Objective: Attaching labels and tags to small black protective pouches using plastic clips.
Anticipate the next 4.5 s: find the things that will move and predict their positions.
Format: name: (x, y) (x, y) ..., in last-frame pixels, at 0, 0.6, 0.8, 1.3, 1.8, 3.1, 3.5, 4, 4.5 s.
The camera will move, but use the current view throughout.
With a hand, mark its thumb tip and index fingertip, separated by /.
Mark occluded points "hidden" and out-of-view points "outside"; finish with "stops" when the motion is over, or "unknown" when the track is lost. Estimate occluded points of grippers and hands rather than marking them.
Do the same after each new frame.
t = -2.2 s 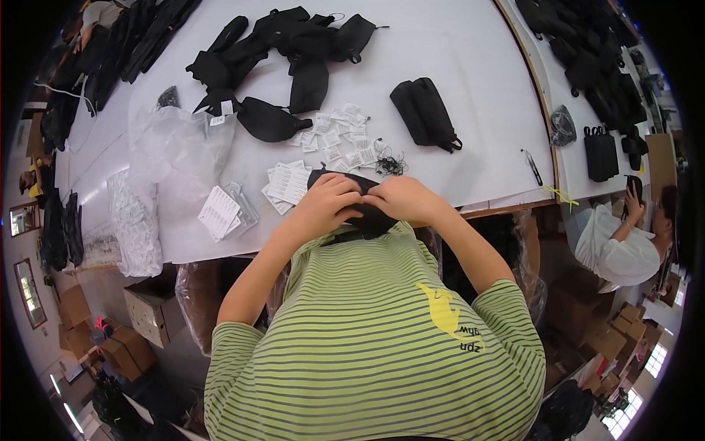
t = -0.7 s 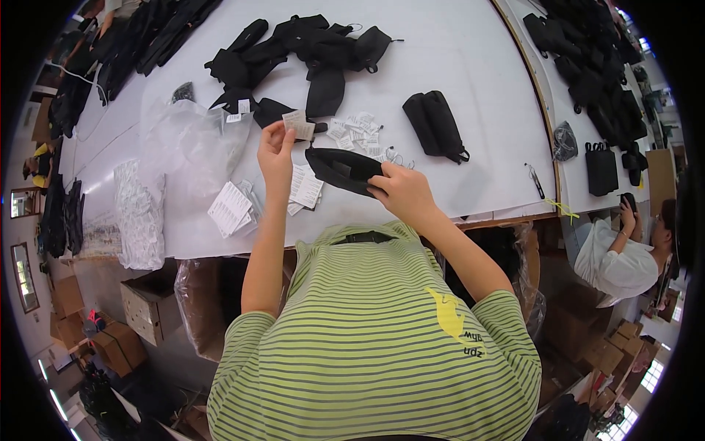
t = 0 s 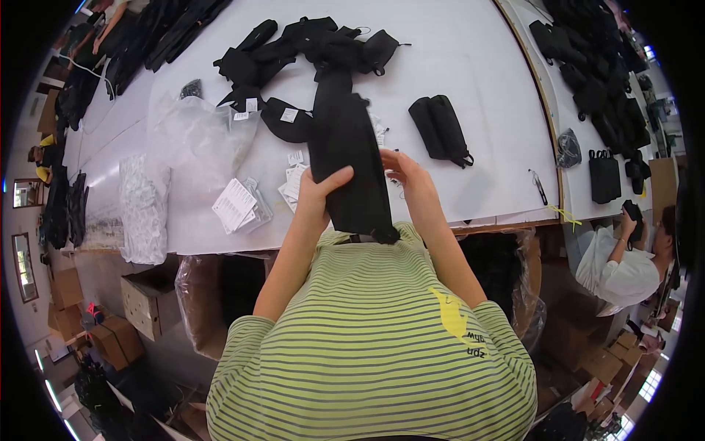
black zippered pouch: (350, 165) (339, 161) (328, 150) (360, 153) (386, 143) (463, 123) stops
black hang tag with white label: hidden hidden hidden (317, 188) (317, 188) (326, 183) (339, 188) (351, 188) (354, 199)
black string with plastic clip: hidden hidden hidden hidden hidden (417, 170) (429, 150) (387, 167) (370, 173)
left hand: (345, 167)/(342, 151) (337, 151)/(345, 146) (317, 140)/(327, 135) (314, 154)/(306, 133) (310, 149)/(306, 142) (333, 176)/(319, 166) (341, 187)/(333, 172) (350, 186)/(349, 174) (356, 195)/(354, 179)
right hand: (398, 155)/(379, 153) (374, 195)/(377, 187) (376, 198)/(383, 186) (392, 175)/(394, 160) (429, 146)/(430, 139) (420, 159)/(425, 159) (439, 143)/(441, 142) (387, 172)/(389, 169) (371, 178)/(376, 174)

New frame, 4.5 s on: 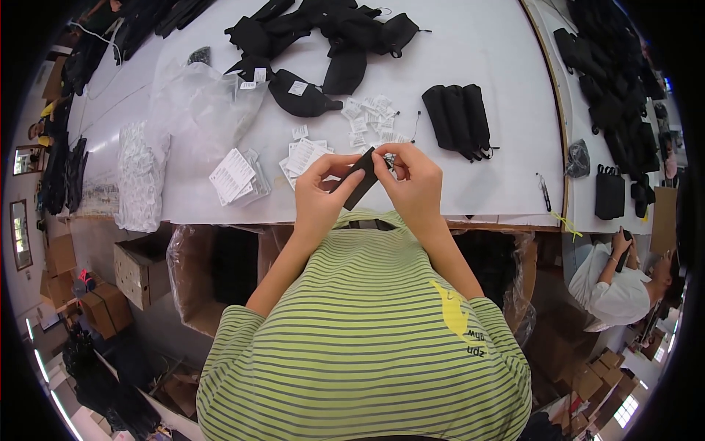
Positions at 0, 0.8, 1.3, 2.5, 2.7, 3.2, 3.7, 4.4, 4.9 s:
black zippered pouch: (298, 95) (298, 95) (295, 92) (315, 147) (313, 144) (317, 150) (317, 154) (329, 163) (326, 197)
black hang tag with white label: (357, 179) (354, 182) (381, 121) (332, 179) (333, 177) (324, 191) (328, 189) (335, 198) (329, 226)
black string with plastic clip: (377, 152) (370, 151) (384, 128) (337, 150) (346, 155) (339, 162) (339, 168) (344, 173) (345, 174)
left hand: (359, 174)/(359, 158) (364, 154)/(365, 143) (328, 113)/(327, 98) (307, 158)/(307, 157) (304, 156)/(307, 154) (331, 165)/(331, 157) (330, 172)/(330, 172) (339, 175)/(333, 177) (330, 193)/(344, 189)
right hand: (378, 158)/(383, 154) (371, 152)/(375, 159) (386, 126)/(385, 132) (349, 168)/(346, 158) (371, 157)/(371, 151) (329, 196)/(337, 183) (342, 163)/(344, 172) (346, 170)/(351, 178) (359, 158)/(360, 172)

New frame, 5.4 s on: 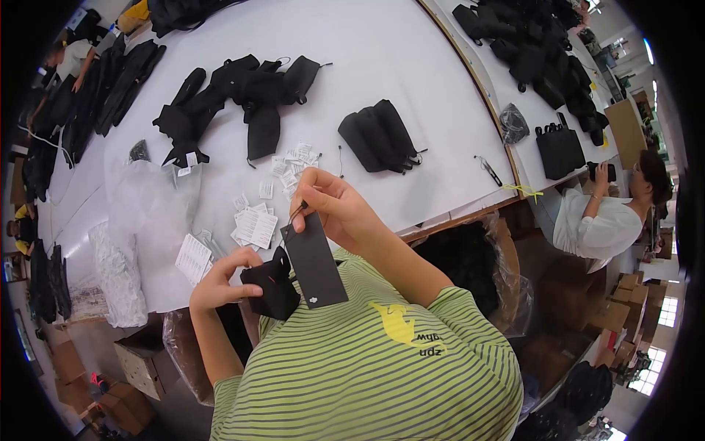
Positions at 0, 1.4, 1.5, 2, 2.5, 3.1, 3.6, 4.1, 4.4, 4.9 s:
black zippered pouch: (271, 289) (283, 283) (285, 284) (288, 301) (272, 315) (306, 287) (320, 265) (312, 229) (298, 214) (243, 203)
small white desiccant packet: (240, 203) (240, 203) (240, 203) (240, 203) (240, 203) (240, 203) (240, 203) (241, 199) (250, 183) hidden
black hang tag with white label: (314, 260) (332, 243) (338, 240) (350, 210) (359, 189) (345, 176) hidden hidden hidden hidden
black string with plastic clip: (298, 212) (321, 203) (324, 200) (326, 219) (327, 231) (351, 218) hidden hidden hidden hidden
left hand: (260, 291)/(262, 275) (270, 289)/(263, 281) (272, 291)/(264, 283) (271, 319)/(260, 310) (262, 331)/(255, 322) (311, 311)/(302, 303) (317, 266)/(311, 255) (245, 203)/(240, 198) (252, 187)/(246, 185) (238, 214)/(255, 200)
right hand: (304, 189)/(309, 204) (342, 169)/(340, 189) (346, 167)/(343, 187) (316, 285)/(289, 253) (354, 197)/(354, 189) (348, 169)/(351, 186) (325, 255)/(344, 247) (333, 241)/(340, 229) (322, 226)/(328, 219) (285, 210)/(287, 208)

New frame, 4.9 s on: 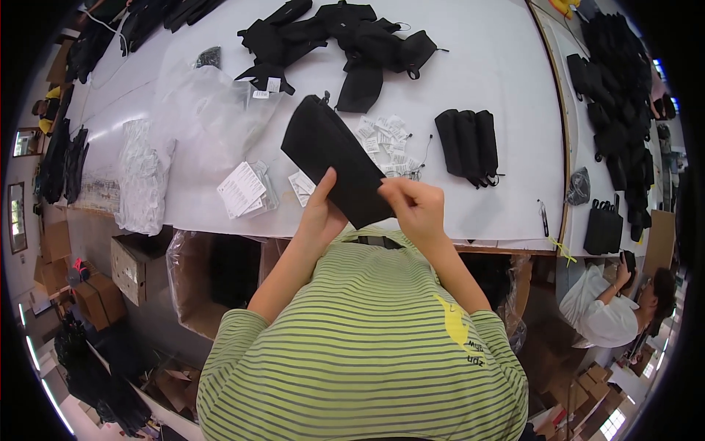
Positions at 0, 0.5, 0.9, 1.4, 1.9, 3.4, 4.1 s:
black zippered pouch: (336, 160) (388, 208) (343, 191) (324, 181) (338, 200) (376, 221) (521, 136)
left hand: (326, 168)/(344, 159) (388, 203)/(386, 190) (340, 179)/(348, 173) (320, 175)/(324, 166) (338, 194)/(335, 183) (332, 199)/(331, 159) (323, 190)/(309, 177)
right hand: (384, 188)/(385, 185) (438, 156)/(432, 140) (375, 214)/(380, 211) (372, 208)/(404, 162) (360, 213)/(373, 159) (415, 199)/(381, 224) (514, 164)/(521, 145)

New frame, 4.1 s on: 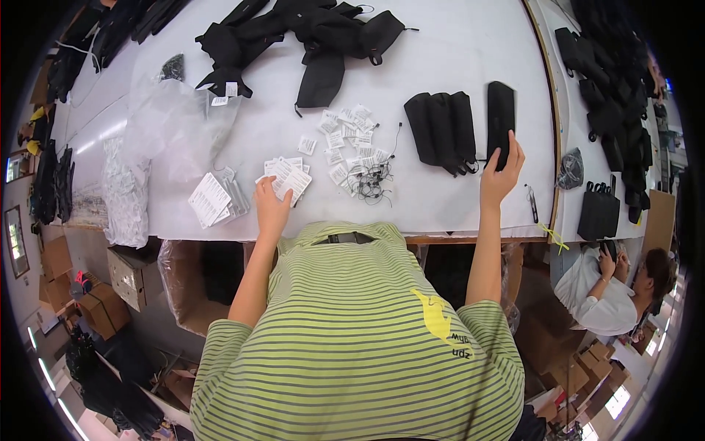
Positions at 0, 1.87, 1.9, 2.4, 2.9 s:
black zippered pouch: (500, 121) (475, 138) stops
black hang tag with white label: (271, 185) (299, 224) (297, 225) (308, 233) (316, 210)
black string with plastic clip: hidden (376, 185) (375, 186) (327, 203) (337, 183)
left hand: (292, 190)/(278, 177) (288, 226)/(301, 201) (290, 227)/(302, 201) (312, 235)/(308, 205) (318, 213)/(322, 184)
right hand: (494, 151)/(501, 131) (375, 175)/(380, 172) (371, 178)/(375, 175) (326, 211)/(332, 205) (336, 190)/(342, 186)

